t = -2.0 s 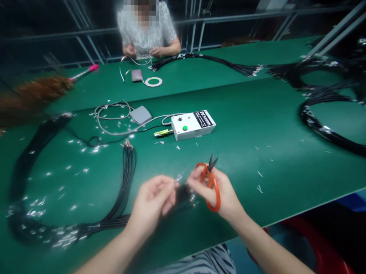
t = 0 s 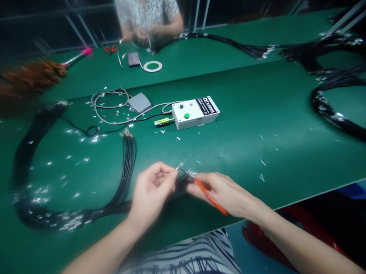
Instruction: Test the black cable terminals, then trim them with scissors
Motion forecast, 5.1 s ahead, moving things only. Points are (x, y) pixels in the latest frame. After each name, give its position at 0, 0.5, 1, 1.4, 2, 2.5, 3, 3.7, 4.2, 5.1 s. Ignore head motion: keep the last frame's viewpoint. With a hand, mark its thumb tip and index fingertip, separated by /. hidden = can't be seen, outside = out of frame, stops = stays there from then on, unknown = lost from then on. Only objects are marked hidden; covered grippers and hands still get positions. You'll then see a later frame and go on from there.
orange-handled scissors: (204, 190) (212, 175) (210, 202) (206, 194) (203, 195) (215, 175) (211, 173) (197, 195) (207, 177) (215, 177)
black cable with metal terminal: (176, 170) (181, 176) (182, 176) (183, 177) (183, 177) (182, 174) (183, 176) (179, 196) (194, 201) (184, 179)
left hand: (180, 171)/(176, 178) (185, 177)/(181, 183) (184, 178)/(184, 183) (184, 180)/(184, 186) (180, 182)/(184, 184) (183, 175)/(179, 184) (185, 177)/(182, 186) (192, 191)/(192, 201) (195, 199)/(191, 207) (183, 181)/(181, 188)
right hand: (188, 191)/(206, 196) (188, 172)/(201, 175) (192, 200)/(203, 203) (186, 196)/(200, 200) (184, 192)/(204, 197) (191, 173)/(204, 176) (187, 173)/(200, 171) (197, 185)/(193, 187) (200, 206)/(200, 190) (189, 175)/(203, 173)

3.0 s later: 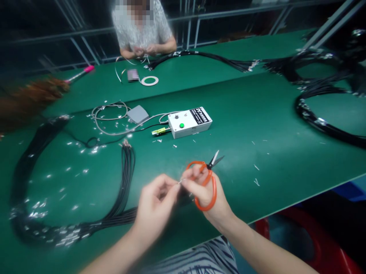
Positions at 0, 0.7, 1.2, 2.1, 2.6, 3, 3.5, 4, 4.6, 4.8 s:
orange-handled scissors: (205, 179) (193, 201) (201, 183) (208, 182) (200, 178) (193, 165) (197, 181) (192, 178) (184, 185) (184, 183)
black cable with metal terminal: (179, 183) (175, 203) (190, 207) (180, 186) (174, 184) (170, 180) (170, 176) (163, 176) stops
left hand: (181, 184)/(178, 193) (188, 197)/(188, 207) (191, 205)/(187, 214) (179, 188)/(178, 195) (177, 184)/(176, 200) (172, 179)/(175, 190) (171, 177)/(174, 172) (164, 175)/(169, 171) stops
right hand: (182, 180)/(195, 178) (192, 191)/(189, 194) (195, 211)/(195, 196) (184, 181)/(197, 179) (176, 179)/(190, 175) (181, 160)/(186, 161) (176, 174)/(190, 176) (176, 177)/(185, 175) (170, 185)/(183, 181) (171, 184)/(184, 181)

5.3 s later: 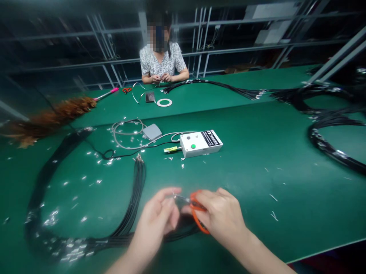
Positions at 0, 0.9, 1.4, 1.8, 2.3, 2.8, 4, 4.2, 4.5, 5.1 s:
orange-handled scissors: (194, 206) (222, 183) (210, 193) (218, 216) (211, 205) (213, 199) (213, 206) (212, 210) (219, 207) (218, 203)
black cable with metal terminal: (174, 198) (146, 176) hidden hidden hidden hidden hidden hidden hidden hidden
black cable with metal terminal: hidden hidden (188, 197) (193, 204) (190, 206) (191, 206) (191, 208) (191, 207) (192, 206) (190, 204)
left hand: (177, 196)/(180, 192) (157, 184)/(158, 183) (176, 211)/(179, 213) (189, 200)/(193, 206) (192, 206)/(190, 217) (191, 206)/(191, 219) (188, 214)/(192, 218) (186, 213)/(190, 215) (186, 213)/(190, 216) (191, 206)/(189, 211)
right hand: (184, 204)/(196, 209) (225, 172)/(212, 180) (209, 183)/(199, 190) (202, 212)/(204, 217) (199, 201)/(202, 201) (197, 199)/(202, 198) (199, 205)/(203, 203) (196, 213)/(200, 208) (200, 208)/(207, 205) (197, 201)/(206, 198)

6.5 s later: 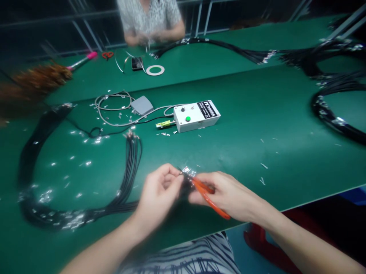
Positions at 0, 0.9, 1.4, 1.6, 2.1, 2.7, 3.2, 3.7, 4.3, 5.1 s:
orange-handled scissors: (204, 193) (210, 175) (204, 170) (209, 171) (204, 177) (218, 176) (218, 183) (215, 181) (217, 182) (210, 189)
left hand: (185, 175)/(181, 182) (184, 176)/(185, 186) (181, 173)/(181, 183) (183, 174)/(184, 183) (180, 172)/(181, 182) (189, 177)/(182, 185) (178, 181)/(185, 183) (179, 179)/(182, 173) (179, 181)/(184, 175) (181, 180)/(185, 171)
right hand: (189, 195)/(202, 199) (184, 173)/(197, 171) (187, 164)/(192, 162) (185, 170)/(197, 170) (181, 172)/(195, 172) (194, 170)/(203, 172) (192, 177)/(207, 180) (191, 175)/(202, 176) (189, 175)/(204, 178) (189, 179)/(201, 183)

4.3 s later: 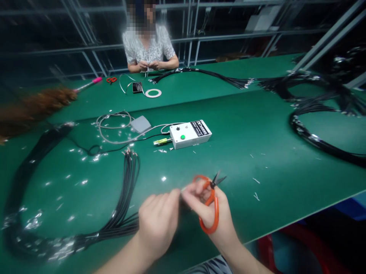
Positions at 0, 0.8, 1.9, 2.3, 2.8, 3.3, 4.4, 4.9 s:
orange-handled scissors: (210, 199) (205, 206) (196, 199) (197, 199) (212, 185) (217, 180) (206, 189) (204, 191)
black cable with metal terminal: (180, 192) (178, 192) (176, 192) (177, 192) (174, 185) (140, 173) hidden hidden
left hand: (175, 198)/(180, 192) (177, 197)/(181, 188) (180, 194)/(182, 190) (181, 194)/(183, 191) (174, 183)/(174, 175) (145, 180)/(146, 176) (182, 195)/(182, 204) (180, 194)/(178, 202)
right hand: (184, 192)/(198, 194) (184, 196)/(196, 200) (185, 199)/(198, 196) (187, 197)/(201, 199) (199, 174)/(201, 193) (212, 163)/(199, 174) (187, 186)/(191, 186) (187, 187)/(193, 187)

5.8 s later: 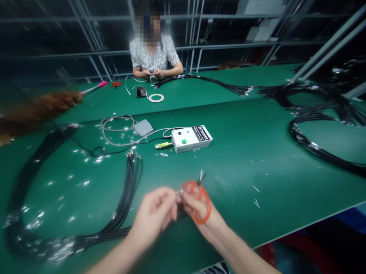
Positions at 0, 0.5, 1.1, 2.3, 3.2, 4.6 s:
orange-handled scissors: (198, 198) (202, 202) (209, 195) (197, 211) (196, 212) (200, 188)
right hand: (183, 193)/(187, 193) (184, 199)/(190, 196) (185, 192)/(198, 191) (180, 214)/(192, 215) (181, 210)/(199, 217) (180, 189)/(191, 187)

